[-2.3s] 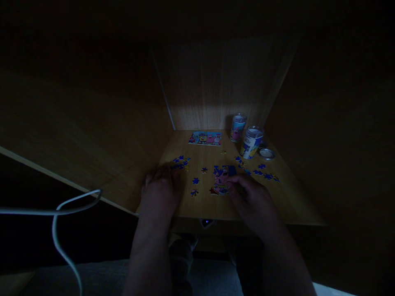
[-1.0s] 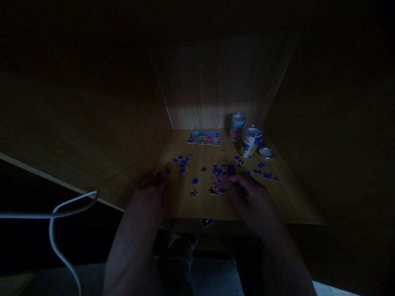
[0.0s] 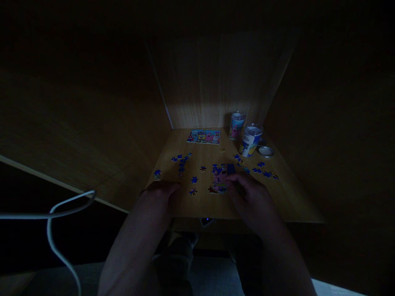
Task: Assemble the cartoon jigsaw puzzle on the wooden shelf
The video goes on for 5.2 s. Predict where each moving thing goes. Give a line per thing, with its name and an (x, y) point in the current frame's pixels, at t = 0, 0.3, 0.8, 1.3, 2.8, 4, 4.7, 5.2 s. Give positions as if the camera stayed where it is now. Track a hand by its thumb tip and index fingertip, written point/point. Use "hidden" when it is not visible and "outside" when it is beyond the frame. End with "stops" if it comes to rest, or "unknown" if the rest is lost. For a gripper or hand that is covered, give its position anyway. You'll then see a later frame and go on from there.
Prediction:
blue edge jigsaw piece: hidden (187, 192) (188, 192) (187, 192) (207, 189) stops
left hand: (167, 198)/(183, 190) (183, 195)/(188, 194) (180, 192)/(183, 192) (184, 193)/(188, 192) (204, 191)/(210, 189) stops
right hand: (228, 183)/(223, 183) (229, 184)/(223, 183) (228, 184)/(223, 183) (228, 184)/(223, 183) (221, 191)/(216, 193) stops

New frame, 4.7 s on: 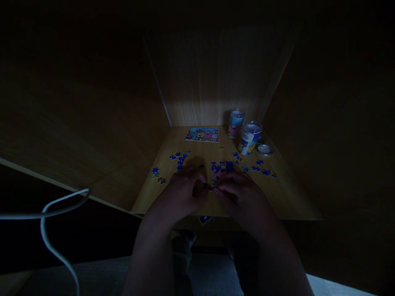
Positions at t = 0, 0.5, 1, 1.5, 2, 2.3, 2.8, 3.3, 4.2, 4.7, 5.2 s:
yellow and pink jigsaw piece: (201, 166) (201, 166) (201, 166) (201, 166) (201, 166) (201, 166) (201, 167) (199, 182) (198, 186) (197, 183) (199, 179)
left hand: (203, 190)/(207, 185) (203, 191)/(207, 187) (204, 189)/(208, 185) (194, 182)/(201, 180) (184, 176)/(189, 176) (197, 176)/(200, 173) (190, 179)/(202, 168) (194, 181)/(200, 177) (195, 187)/(197, 187) (194, 184)/(197, 182) (198, 179)/(199, 178)
right hand: (218, 190)/(214, 194) (217, 190)/(214, 193) (218, 190)/(215, 193) (217, 190)/(214, 193) (231, 177)/(229, 183) (229, 178)/(227, 185) stops

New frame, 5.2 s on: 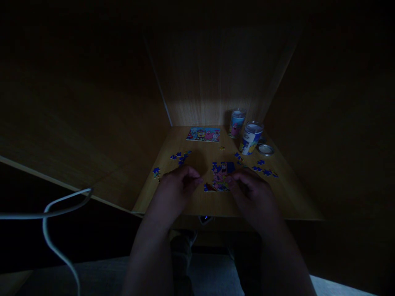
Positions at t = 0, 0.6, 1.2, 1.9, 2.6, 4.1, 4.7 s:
yellow and pink jigsaw piece: (201, 178) (205, 169) (205, 172) (209, 178) (209, 181) hidden hidden
left hand: (199, 179)/(200, 177) (205, 171)/(203, 170) (201, 172)/(204, 173) (203, 177)/(208, 179) (203, 179)/(209, 182) (166, 187)/(174, 185) (166, 185)/(172, 183)
right hand: (229, 179)/(227, 185) (229, 179)/(227, 184) (230, 179)/(227, 186) (220, 190)/(217, 190) (220, 191)/(217, 191) (223, 186)/(219, 185) (222, 185)/(219, 185)

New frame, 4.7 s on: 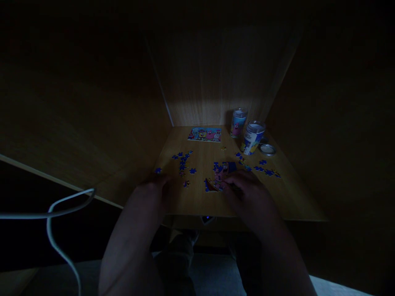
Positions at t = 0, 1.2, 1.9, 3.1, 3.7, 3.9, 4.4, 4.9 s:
yellow and blue jigsaw piece: hidden hidden (180, 182) (207, 179) (208, 175) (211, 175) (214, 177) (214, 176)

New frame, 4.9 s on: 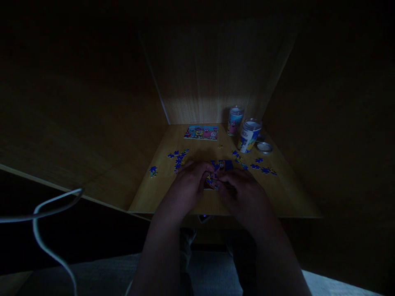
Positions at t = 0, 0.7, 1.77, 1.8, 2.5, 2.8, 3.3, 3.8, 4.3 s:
yellow and blue jigsaw piece: (209, 174) (211, 171) (221, 177) (222, 177) (202, 165) (204, 169) (205, 171) (204, 172) (204, 176)
left hand: (206, 174)/(214, 173) (206, 169)/(211, 166) (218, 182)/(227, 175) (218, 182)/(226, 175) (201, 167)/(201, 168) (202, 169)/(202, 169) (202, 171)/(207, 171) (201, 171)/(205, 173) (197, 177)/(206, 180)
right hand: (220, 184)/(216, 184) (219, 184)/(216, 184) (225, 177)/(222, 178) (225, 177)/(222, 178) (224, 180)/(220, 178) stops

